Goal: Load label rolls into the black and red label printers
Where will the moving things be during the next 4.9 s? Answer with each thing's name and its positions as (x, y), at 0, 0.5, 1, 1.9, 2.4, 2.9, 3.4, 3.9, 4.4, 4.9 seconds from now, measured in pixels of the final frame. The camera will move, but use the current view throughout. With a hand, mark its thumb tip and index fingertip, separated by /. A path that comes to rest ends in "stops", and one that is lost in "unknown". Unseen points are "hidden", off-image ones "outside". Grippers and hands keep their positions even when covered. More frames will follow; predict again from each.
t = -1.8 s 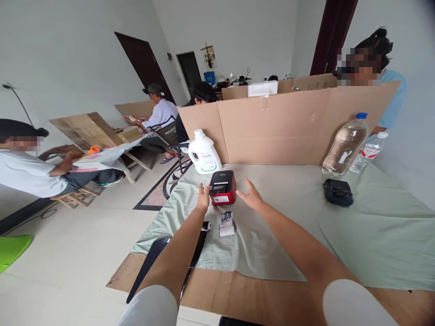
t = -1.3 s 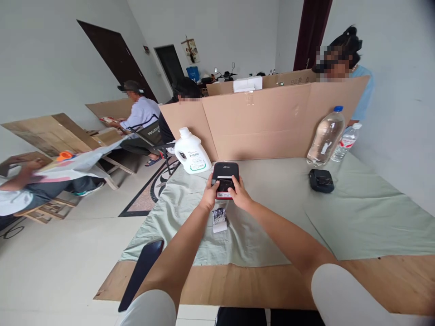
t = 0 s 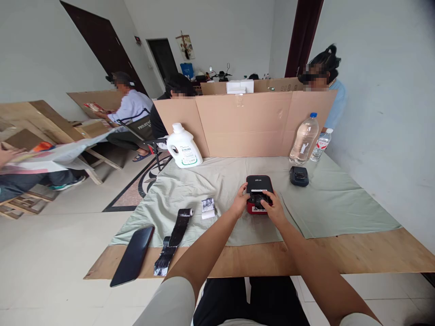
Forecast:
label roll with black strip: (183, 220) (183, 220) (183, 220) (183, 220) (183, 220) (184, 224) (249, 209) (259, 194) stops
label roll with black strip: hidden hidden (261, 193) (254, 201) (200, 222) (202, 202) stops
left hand: (250, 196)/(249, 184) (249, 197)/(247, 178) (257, 188)/(259, 185) (252, 197)/(254, 191) (197, 222)/(203, 212) (190, 214)/(192, 207) (249, 204)/(255, 193) (258, 192)/(261, 187) (260, 191)/(263, 185) (260, 191)/(263, 183)
right hand: (262, 200)/(262, 192) (264, 199)/(275, 190) (272, 203)/(274, 192) (272, 202)/(273, 192) (270, 202)/(273, 192) (269, 202)/(273, 192) (255, 207)/(271, 193) (265, 206)/(261, 201) stops

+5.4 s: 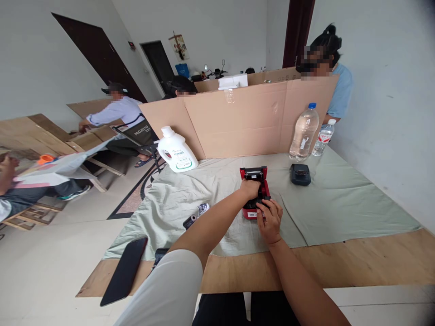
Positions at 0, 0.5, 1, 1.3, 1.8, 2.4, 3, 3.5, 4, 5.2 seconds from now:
red and black label printer: (255, 194) (255, 194) (256, 197) (255, 197) (255, 198) (256, 197) (216, 176) (211, 177) stops
small black label printer: (300, 174) (300, 174) (300, 174) (300, 174) (300, 174) (300, 174) (300, 174) (300, 174) (297, 175) (251, 217)
left hand: (258, 195)/(258, 190) (245, 174)/(251, 170) (251, 198)/(254, 190) (241, 199)/(250, 192) (241, 199)/(248, 194) (242, 198)/(247, 192) (206, 175)/(206, 170) (205, 183)/(198, 178) (259, 250)/(265, 232) (239, 215)/(242, 211)
right hand: (260, 210)/(257, 204) (262, 211)/(258, 207) (260, 211)/(258, 208) (259, 208)/(259, 209) (260, 205)/(267, 193) (260, 206)/(268, 193) (219, 179)/(222, 171) (237, 177)/(241, 169) (291, 181)/(304, 172) (255, 223)/(254, 216)

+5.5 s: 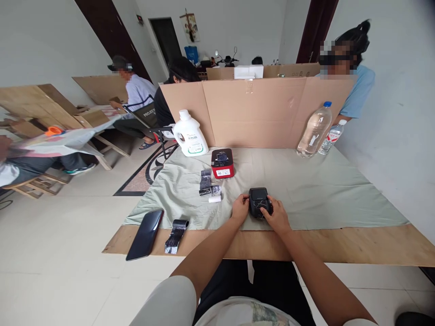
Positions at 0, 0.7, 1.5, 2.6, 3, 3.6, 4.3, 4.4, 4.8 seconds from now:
white label roll with printed strip: (215, 195) (215, 195) (215, 195) (215, 195) (215, 195) (216, 195) (215, 194) (215, 195) (252, 207)
label roll with black strip: hidden hidden (258, 195) (260, 194) (207, 223) stops
left hand: (247, 199)/(249, 197) (250, 198)/(248, 197) (252, 184)/(250, 180) (259, 195)/(260, 190) (210, 217)/(214, 213) (215, 199)/(219, 195) (213, 199)/(211, 198) (214, 202)/(217, 197) (248, 206)/(252, 201)

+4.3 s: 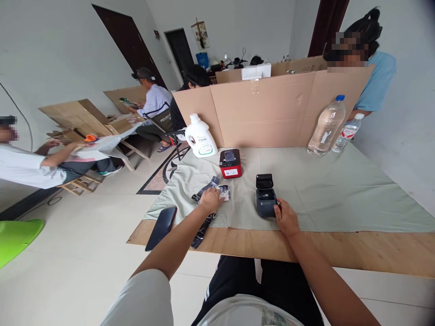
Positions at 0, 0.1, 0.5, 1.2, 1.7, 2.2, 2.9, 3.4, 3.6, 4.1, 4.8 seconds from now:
small black label printer: (266, 197) (266, 197) (267, 194) (266, 196) (267, 195) (267, 197) (268, 201) (268, 200) (268, 200) (267, 200) (319, 164)
white label roll with printed strip: (224, 193) (223, 193) (258, 205) (269, 193) (269, 194) (267, 194) hidden hidden hidden hidden hidden
left hand: (222, 198)/(219, 196) (223, 200)/(225, 196) (254, 205)/(258, 200) (265, 194)/(267, 192) (267, 195)/(268, 196) (261, 188)/(263, 186) (262, 188)/(268, 187) (269, 211)/(271, 197) (269, 211)/(271, 197) (254, 200)/(254, 192) (268, 219)/(270, 206)
right hand: (276, 206)/(276, 200) (276, 206)/(276, 199) (278, 206)/(278, 196) (274, 207)/(269, 203) (272, 209)/(268, 203) (269, 212)/(269, 203) (268, 212)/(275, 202) (267, 212)/(271, 196) (267, 211)/(271, 197) (258, 210)/(273, 192) (310, 169)/(327, 162)

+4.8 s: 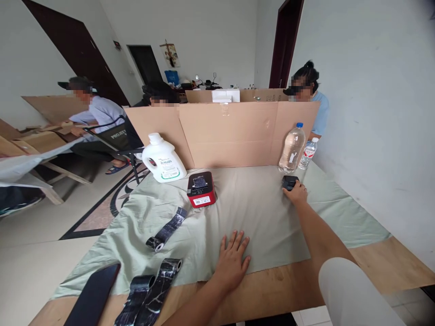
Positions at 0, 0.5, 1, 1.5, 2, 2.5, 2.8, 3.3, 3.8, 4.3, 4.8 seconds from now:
red and black label printer: (201, 189) (201, 189) (218, 190) (249, 227) (247, 229) (247, 228) stops
label roll with black strip: hidden hidden hidden hidden hidden hidden hidden (246, 223) (248, 224) (248, 226) (128, 275)
left hand: (247, 257)/(249, 239) (188, 199)/(186, 196) (210, 193)/(210, 188) (234, 235)/(231, 222) (231, 233)/(231, 223) (234, 236)/(233, 214) (234, 237)/(232, 214) (234, 237)/(233, 209) (245, 221)/(250, 216) (252, 224)/(252, 218) (135, 265)/(146, 253)
right hand: (283, 188)/(296, 180) (226, 194)/(231, 182) (224, 202)/(223, 189) (259, 254)/(260, 228) (261, 225)/(250, 229) (254, 239)/(258, 226) (255, 240)/(261, 226) (254, 240)/(262, 224) (265, 248)/(265, 225) (262, 245)/(264, 224) (261, 243)/(264, 225)

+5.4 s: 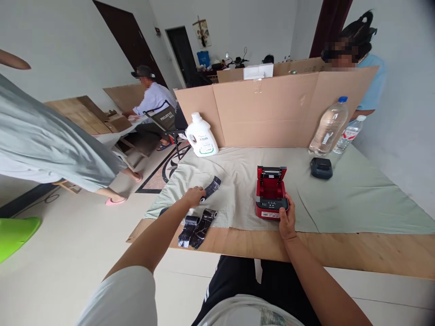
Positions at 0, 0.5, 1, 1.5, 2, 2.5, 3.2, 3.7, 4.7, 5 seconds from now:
red and black label printer: (271, 194) (271, 192) (271, 192) (271, 192) (271, 193) (272, 196) (271, 197) (271, 194) (219, 163) (220, 164)
label roll with black strip: (209, 192) (243, 209) (272, 197) (271, 199) (272, 198) (272, 199) hidden hidden hidden hidden
left hand: (198, 202)/(205, 197) (240, 203)/(250, 199) (270, 192)/(272, 186) (272, 196)/(272, 190) (260, 178)/(267, 177) (261, 184)/(266, 177) (262, 212)/(269, 193) (268, 215)/(258, 187) (219, 171)/(215, 162) (228, 188)/(226, 181)
right hand: (282, 208)/(287, 195) (270, 223)/(276, 196) (274, 217)/(278, 202) (271, 210)/(271, 206) (271, 211)/(271, 207) (268, 214)/(268, 210) (279, 211)/(279, 193) (276, 213)/(288, 196) unknown

